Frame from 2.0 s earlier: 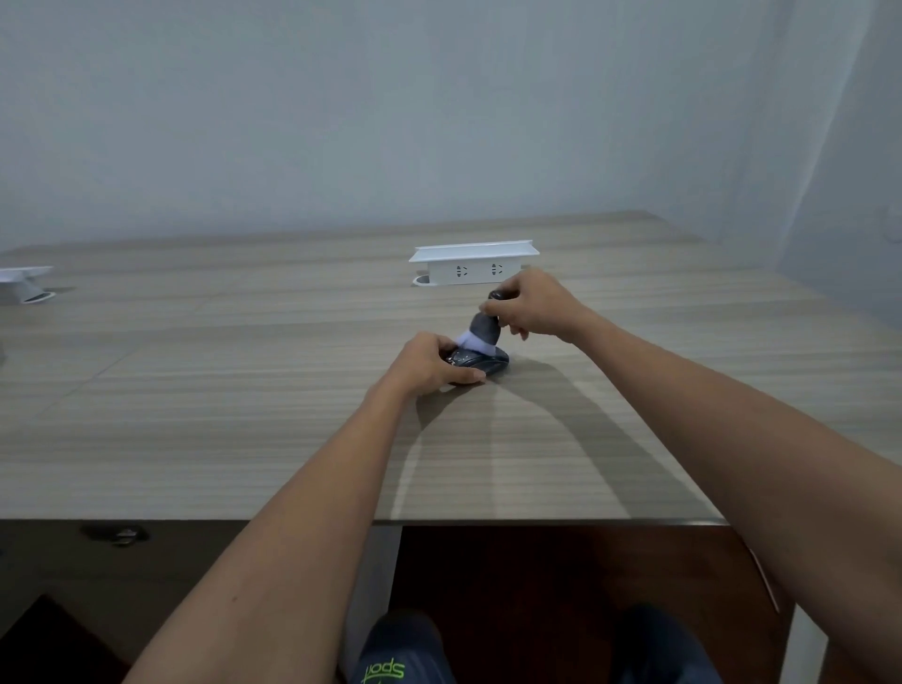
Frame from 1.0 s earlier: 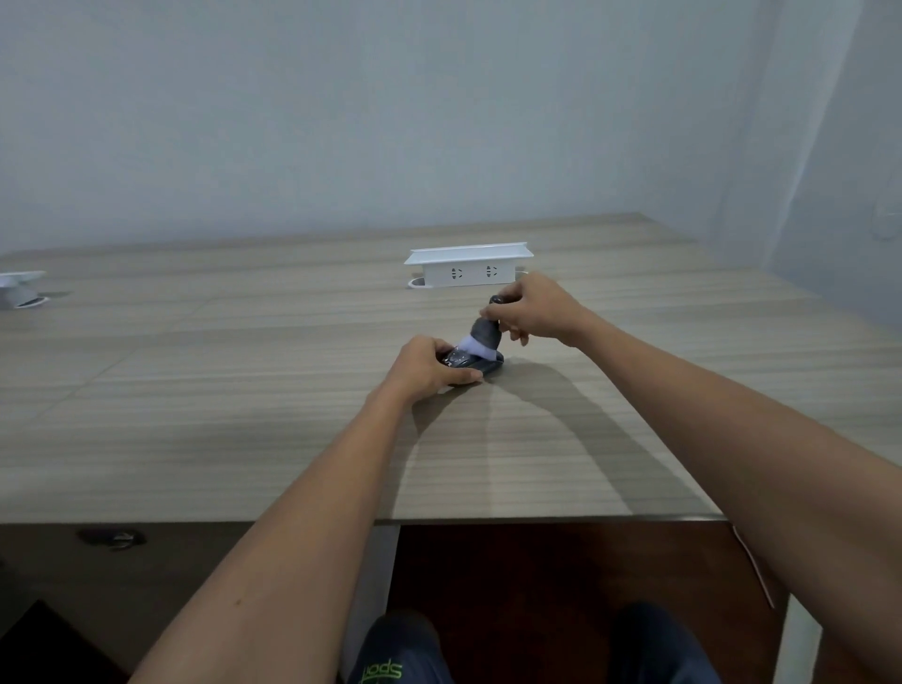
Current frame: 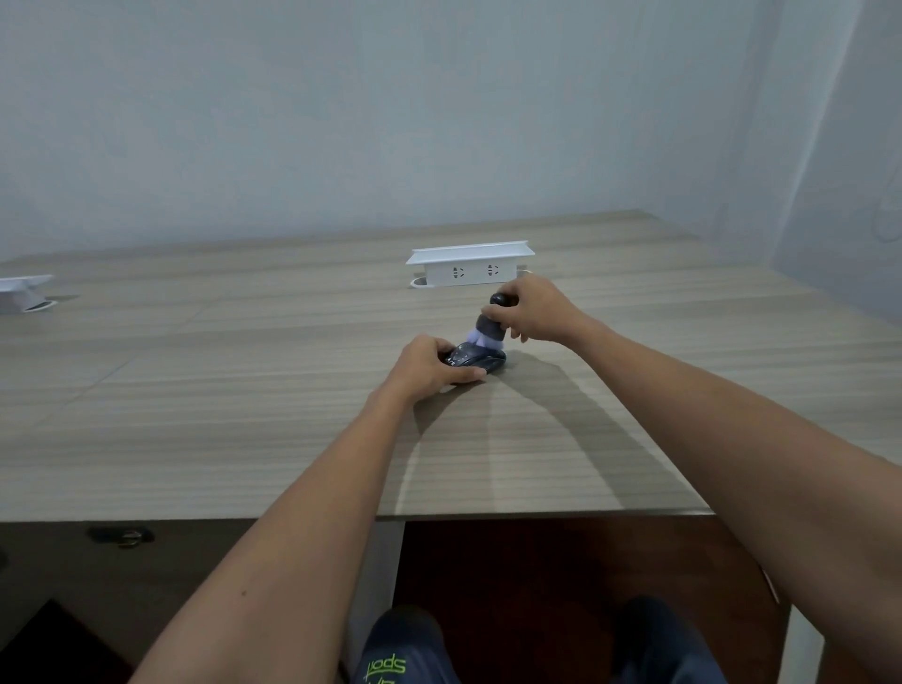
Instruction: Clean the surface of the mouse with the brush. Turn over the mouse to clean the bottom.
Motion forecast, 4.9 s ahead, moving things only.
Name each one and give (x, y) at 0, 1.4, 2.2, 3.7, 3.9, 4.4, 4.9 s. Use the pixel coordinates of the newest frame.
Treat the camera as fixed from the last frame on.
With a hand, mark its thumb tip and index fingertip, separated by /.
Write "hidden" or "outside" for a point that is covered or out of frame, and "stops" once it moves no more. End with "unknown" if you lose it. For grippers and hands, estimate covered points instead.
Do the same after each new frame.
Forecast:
small brush with dark handle and white bristles: (490, 326) (506, 345) (489, 360) (491, 355) (504, 344) stops
left hand: (483, 370)/(463, 371) (472, 344)/(457, 356) stops
right hand: (492, 311)/(505, 324) (524, 338)/(517, 353) (501, 352)/(501, 366) (504, 339)/(505, 350) (517, 336)/(513, 349) stops

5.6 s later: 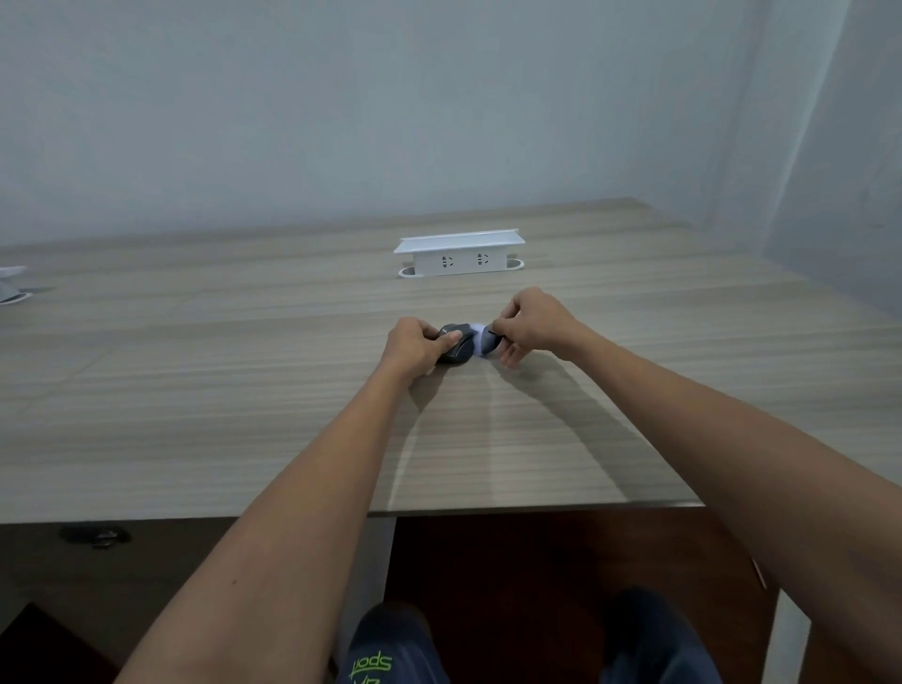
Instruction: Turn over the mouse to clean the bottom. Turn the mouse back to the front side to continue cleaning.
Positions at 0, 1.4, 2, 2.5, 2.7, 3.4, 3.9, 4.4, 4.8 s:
black computer mouse: (454, 344) (466, 347) (465, 349) (471, 351) (474, 354) stops
small brush with dark handle and white bristles: (489, 340) (492, 321) (502, 324) (515, 322) (515, 317) (485, 314) (492, 318) (489, 318) (506, 324)
left hand: (456, 333)/(443, 350) (447, 316)/(442, 351) (435, 352)/(456, 313) (453, 368)/(475, 329) (464, 367)/(470, 336) (472, 363)/(468, 353) stops
right hand: (506, 333)/(494, 350) (498, 304)/(500, 311) (510, 303)/(515, 313) (525, 300)/(525, 311) (522, 295)/(527, 307) (489, 291)/(499, 305) (489, 299)/(508, 306) (485, 298)/(506, 299) (502, 299)/(520, 302)

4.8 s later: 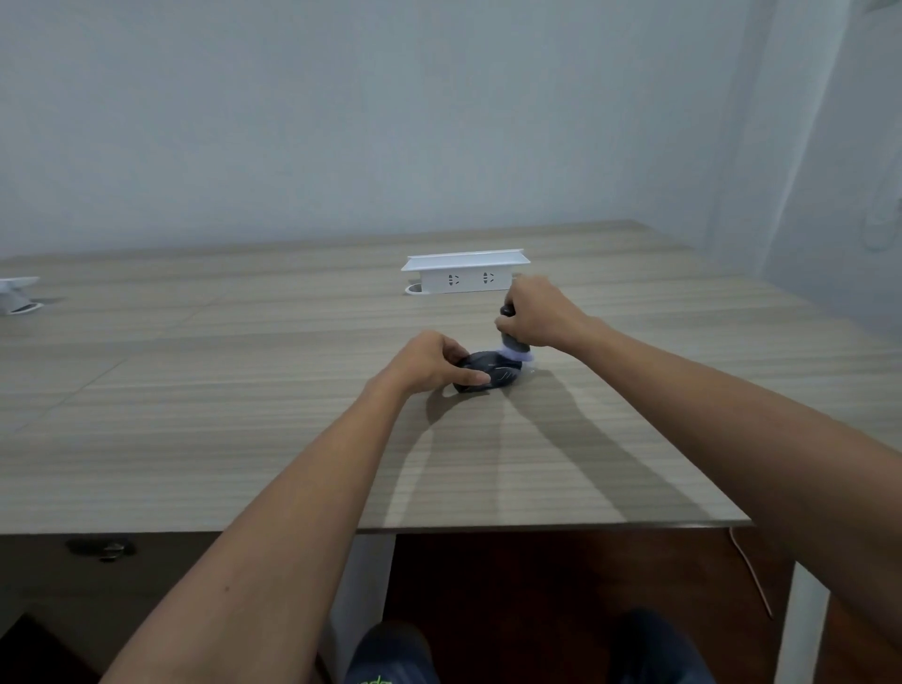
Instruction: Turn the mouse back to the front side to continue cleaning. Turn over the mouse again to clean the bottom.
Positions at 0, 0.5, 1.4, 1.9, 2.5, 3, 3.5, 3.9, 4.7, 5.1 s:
small brush with dark handle and white bristles: (514, 343) (513, 341) (508, 336) (503, 334) (493, 335) (516, 336) (527, 343) (525, 354) (509, 375) (512, 364)
left hand: (486, 379)/(473, 372) (489, 382)/(474, 376) (487, 388)/(476, 373) (486, 386)/(478, 370) (493, 379)/(472, 378) (492, 354)/(482, 362) (493, 359)/(487, 350) (487, 358)/(482, 349) stops
right hand: (510, 318)/(528, 322) (509, 318)/(527, 325) (504, 315)/(523, 320) (490, 317)/(515, 321) (490, 314)/(511, 326) (523, 318)/(540, 335) (543, 329)/(545, 342) (542, 346)/(541, 362) (522, 366)/(526, 388) (523, 362)/(524, 381)

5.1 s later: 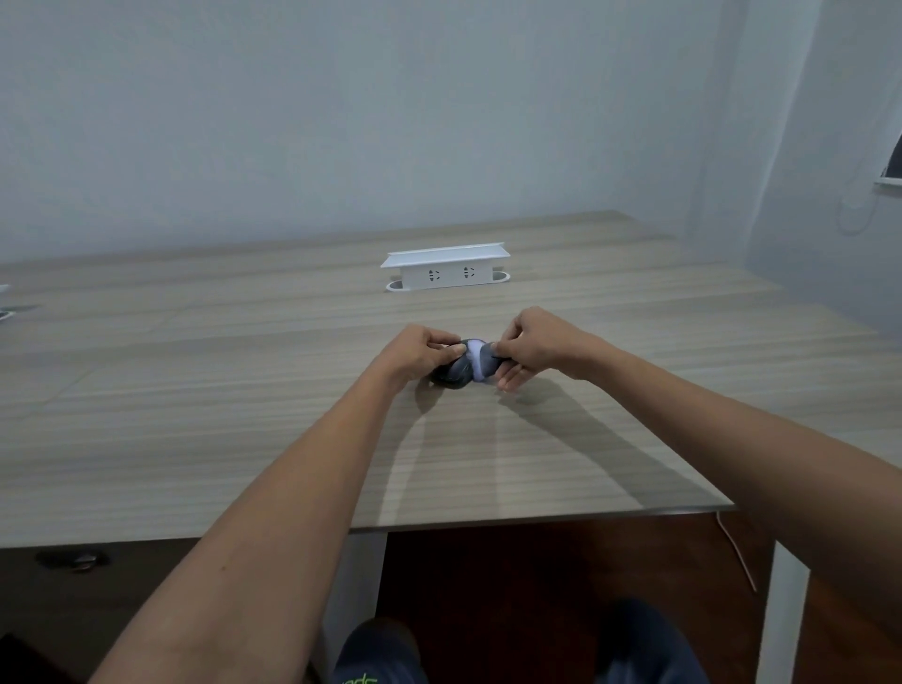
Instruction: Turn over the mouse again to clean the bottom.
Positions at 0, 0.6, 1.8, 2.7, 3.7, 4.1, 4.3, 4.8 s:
small brush with dark handle and white bristles: (488, 358) (474, 371) (487, 340) (495, 338) (491, 341) (483, 349) (481, 342) (488, 337)
left hand: (460, 351)/(460, 342) (456, 350)/(457, 346) (459, 352)/(460, 342) (461, 351)/(460, 341) (458, 350)/(457, 343) (444, 342)/(449, 356) (435, 355)/(438, 358) (431, 381)/(445, 339)
right hand: (499, 356)/(500, 374) (487, 369)/(490, 385) (487, 322)/(490, 330) (501, 324)/(506, 341) (505, 325)/(504, 348) (498, 335)/(497, 356) (494, 333)/(493, 349) (502, 322)/(504, 337)

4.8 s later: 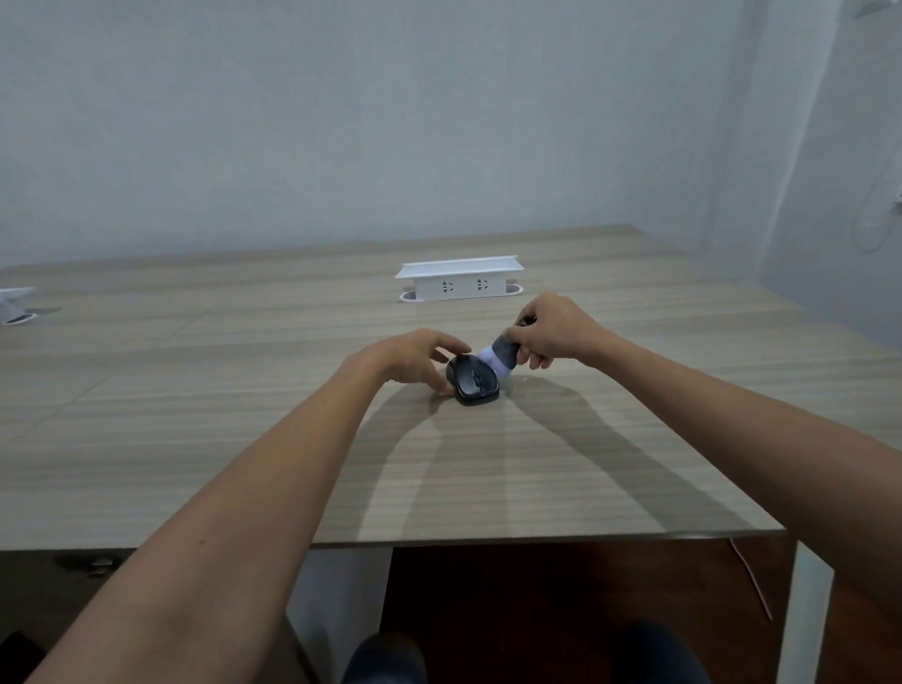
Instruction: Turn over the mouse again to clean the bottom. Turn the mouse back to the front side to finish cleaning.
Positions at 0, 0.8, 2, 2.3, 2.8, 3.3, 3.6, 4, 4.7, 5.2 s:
small brush with dark handle and white bristles: (503, 351) (500, 346) (508, 366) (474, 362) (471, 368) (480, 366) (514, 367) (501, 376) (496, 365) (497, 364)
left hand: (445, 393)/(459, 352) (454, 396)/(463, 362) (471, 401)/(465, 386) (477, 399)/(470, 388) (473, 404)/(463, 393) (473, 402)/(463, 390) (473, 403)/(466, 391) (459, 402)/(454, 389) stops
right hand: (518, 337)/(519, 352) (512, 328)/(515, 346) (513, 351)/(523, 363) (482, 343)/(494, 353) (477, 349)/(490, 358) (485, 347)/(495, 357) (520, 351)/(528, 364) (509, 358)/(510, 369) (507, 349)/(501, 361) (505, 349)/(501, 362)

